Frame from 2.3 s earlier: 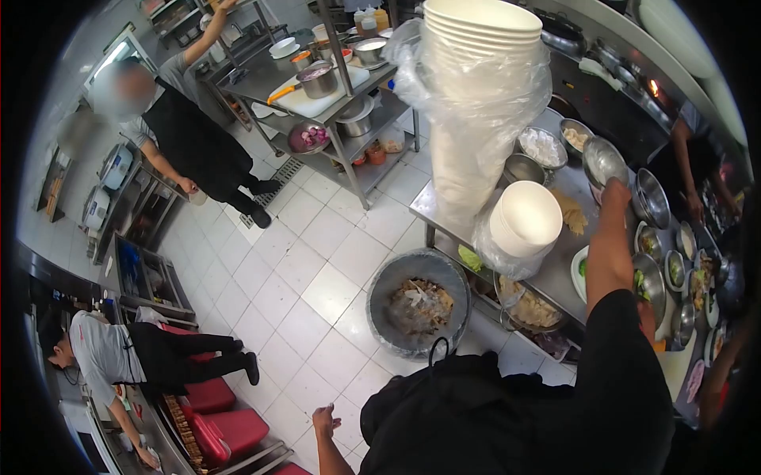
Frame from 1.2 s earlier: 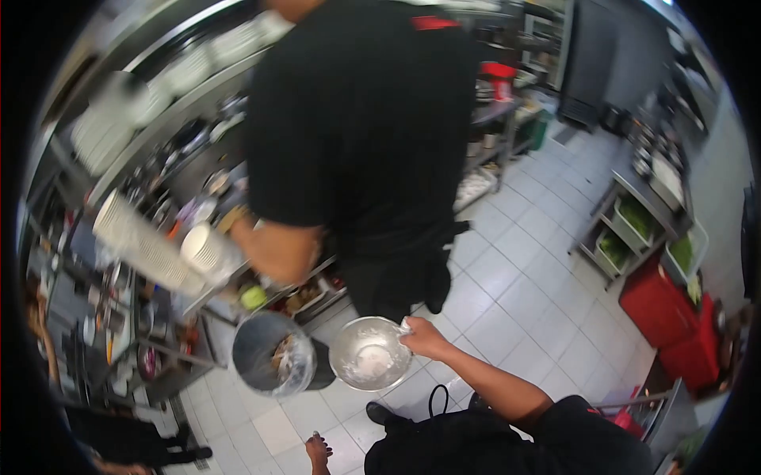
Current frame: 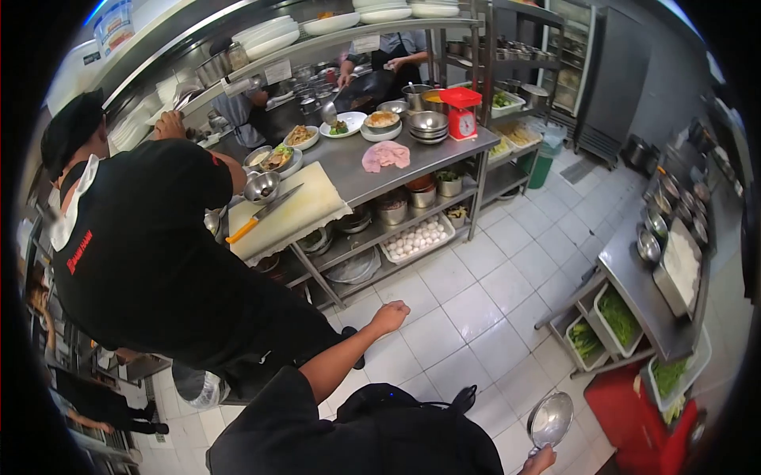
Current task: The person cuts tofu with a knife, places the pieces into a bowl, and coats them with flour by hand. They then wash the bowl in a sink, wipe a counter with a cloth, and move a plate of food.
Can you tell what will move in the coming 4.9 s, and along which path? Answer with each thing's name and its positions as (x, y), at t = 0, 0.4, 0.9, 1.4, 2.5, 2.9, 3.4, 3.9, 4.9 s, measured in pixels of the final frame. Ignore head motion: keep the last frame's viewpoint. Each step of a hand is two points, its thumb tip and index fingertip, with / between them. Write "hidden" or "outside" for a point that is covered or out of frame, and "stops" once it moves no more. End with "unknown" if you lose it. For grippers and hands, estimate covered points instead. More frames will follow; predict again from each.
steel mixing bowl: (551, 419) (560, 314) (544, 265) (528, 250) (545, 217) (554, 215) (550, 218) (544, 227) (538, 223)
left hand: (406, 310)/(405, 314) (394, 302)/(395, 305) (343, 207)/(348, 211) (279, 132)/(283, 133) (417, 157)/(418, 159) (405, 130)/(404, 133) (360, 72)/(361, 75) (352, 55)/(350, 54) (352, 47)/(350, 47)
right hand: (548, 443)/(548, 445) (574, 335)/(574, 331) (559, 280)/(558, 278) (540, 262)/(539, 263) (560, 228)/(560, 230) (568, 225)/(567, 227) (564, 230)/(563, 231) (558, 240)/(557, 240) (552, 236)/(552, 237)

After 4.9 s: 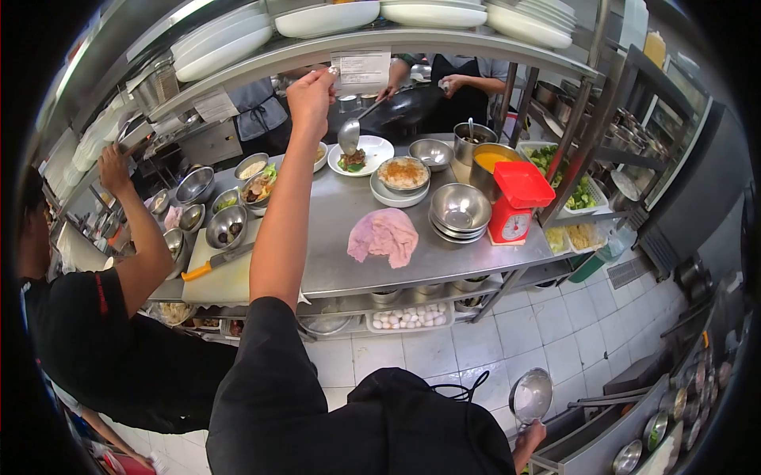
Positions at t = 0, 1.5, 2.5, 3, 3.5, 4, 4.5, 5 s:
steel mixing bowl: (531, 395) (595, 362) (687, 304) (703, 301) (719, 301) (723, 334) (715, 349) (714, 341)
left hand: (336, 72)/(336, 71) (595, 289)/(592, 286) (614, 254)/(608, 259) (632, 253)/(626, 254) (647, 257)/(646, 258) (718, 265)/(716, 266) (730, 300)/(728, 302) (715, 337)/(713, 340)
right hand: (535, 420)/(535, 420) (597, 385)/(596, 388) (692, 319)/(693, 327) (707, 313)/(709, 319) (722, 310)/(723, 318) (726, 342)/(726, 352) (717, 355)/(717, 359) (716, 346)/(715, 349)

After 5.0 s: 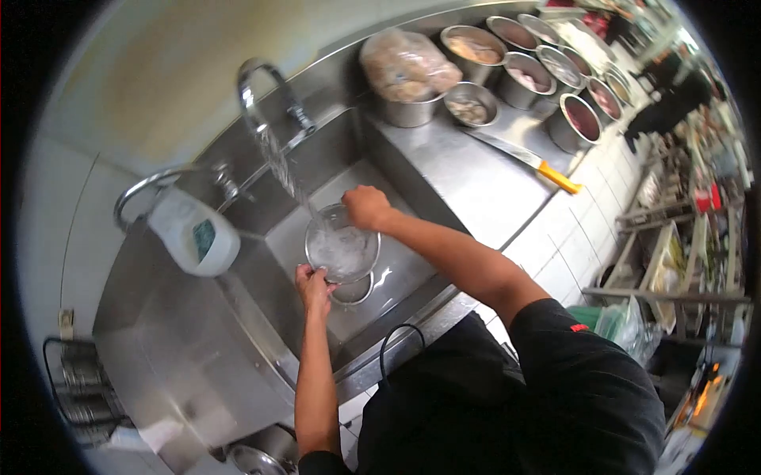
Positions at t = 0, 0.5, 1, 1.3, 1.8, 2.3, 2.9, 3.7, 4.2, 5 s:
steel mixing bowl: (342, 243) (365, 220) (365, 207) (344, 206) (349, 207) (344, 279) (350, 270) (347, 279) (346, 282) (366, 237)
left hand: (322, 264)/(316, 260) (337, 204)/(343, 201) (334, 219)/(330, 214) (320, 232)/(315, 227) (344, 222)/(340, 210) (340, 235)/(330, 223) (360, 210)/(343, 189) (340, 220)/(334, 219) (326, 293)/(321, 294) (344, 232)/(336, 218)
right hand: (353, 213)/(351, 207) (299, 227)/(304, 222) (322, 207)/(319, 203) (332, 237)/(334, 238) (358, 240)/(354, 239) (303, 219)/(303, 216) (311, 207)/(319, 207) (315, 219)/(314, 218) (337, 239)/(336, 241) (353, 249)/(355, 241)

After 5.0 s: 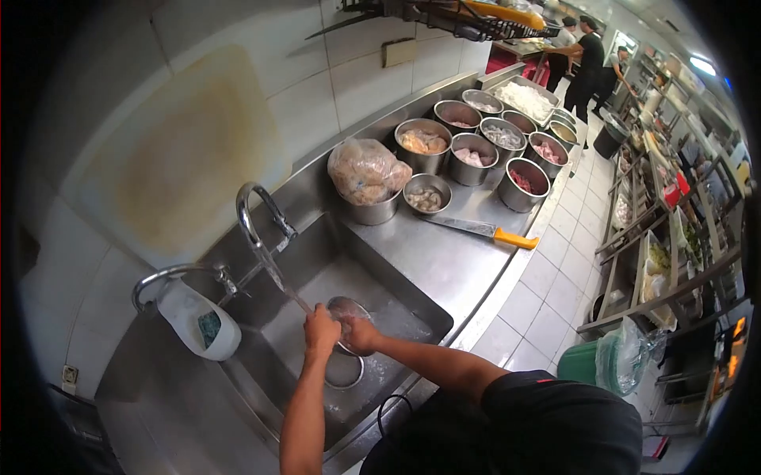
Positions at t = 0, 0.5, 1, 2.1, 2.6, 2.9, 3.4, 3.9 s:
steel mixing bowl: (350, 323) (324, 341) (347, 306) (296, 367) (274, 400) (298, 387) (378, 353) (585, 275)
left hand: (330, 320)/(322, 309) (315, 319)/(311, 313) (319, 321)/(317, 310) (287, 395)/(279, 384) (266, 439)/(262, 434) (287, 420)/(285, 417) (369, 385)/(365, 382) (590, 290)/(577, 274)
right hand: (340, 335)/(341, 327) (306, 308)/(304, 306) (291, 296)/(295, 294) (289, 242)/(281, 228) (291, 240)/(301, 238) (372, 337)/(372, 335) (445, 325)/(447, 318) (600, 297)/(592, 295)

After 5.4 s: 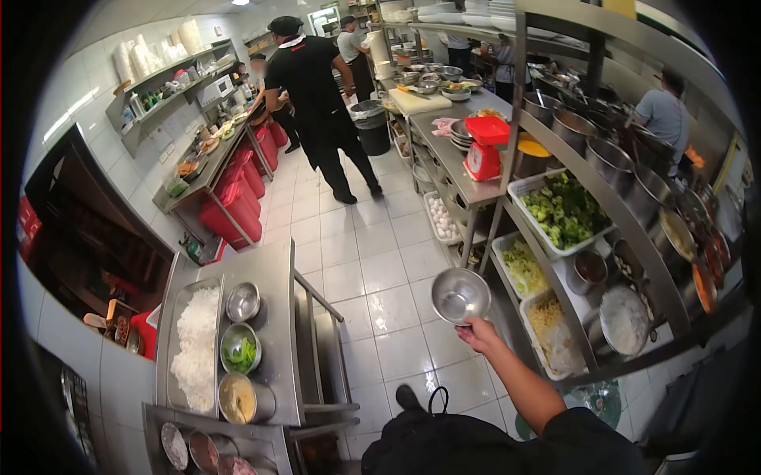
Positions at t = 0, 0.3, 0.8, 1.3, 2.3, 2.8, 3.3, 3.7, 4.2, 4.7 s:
steel mixing bowl: (460, 296) (410, 231) (430, 134) (472, 129) stops
empty steel bowl: hidden (520, 128) (520, 128) (520, 128) (520, 128) (520, 128) (520, 128) (520, 128) (526, 133) (508, 118)
left hand: (360, 462)/(359, 467) (338, 377)/(345, 389) (330, 277)/(328, 282) (334, 262)/(335, 268) unknown
right hand: (466, 319)/(463, 319) (413, 243)/(411, 245) (423, 140)/(424, 142) (439, 116)/(439, 119) unknown

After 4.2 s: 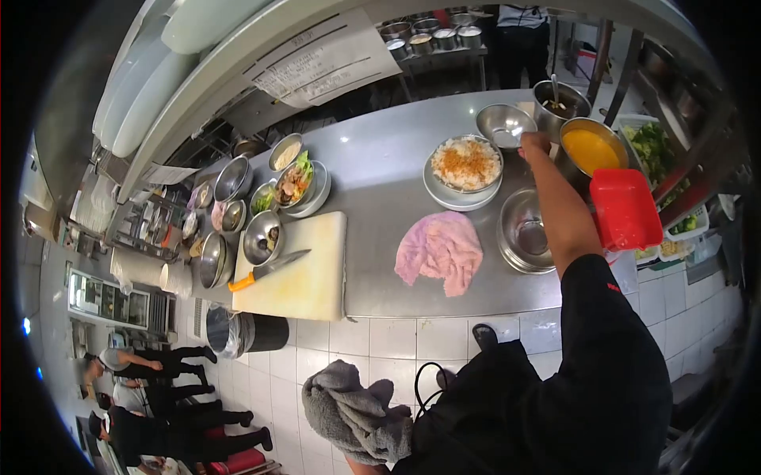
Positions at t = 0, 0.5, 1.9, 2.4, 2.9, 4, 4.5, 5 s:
empty steel bowl: (505, 126) (540, 142) (539, 223) stops
pink cloth: (439, 251) (439, 251) (461, 87) (416, 124) (390, 202) (396, 273) stops
gray towel: (354, 413) (348, 399) (391, 434) (435, 451) (387, 448) (377, 436) (394, 433) (356, 430)
white plate with a bowl of orange-topped food: (464, 169) (464, 169) (464, 169) (464, 169) (464, 169) (456, 170) (474, 123) (471, 122)
left hand: (336, 382)/(338, 376) (357, 372)/(343, 363) (380, 431)/(387, 428) (422, 449)/(430, 446) (375, 450)/(383, 446) (366, 425)/(373, 423) (379, 424)/(385, 419) (340, 415)/(348, 410)
right hand: (524, 133)/(527, 137) (562, 114)/(565, 115) (466, 77)/(466, 75) (411, 121)/(412, 121) (394, 206)/(386, 197) (431, 206)/(427, 191) (445, 138)/(446, 136) (363, 236)/(359, 230)

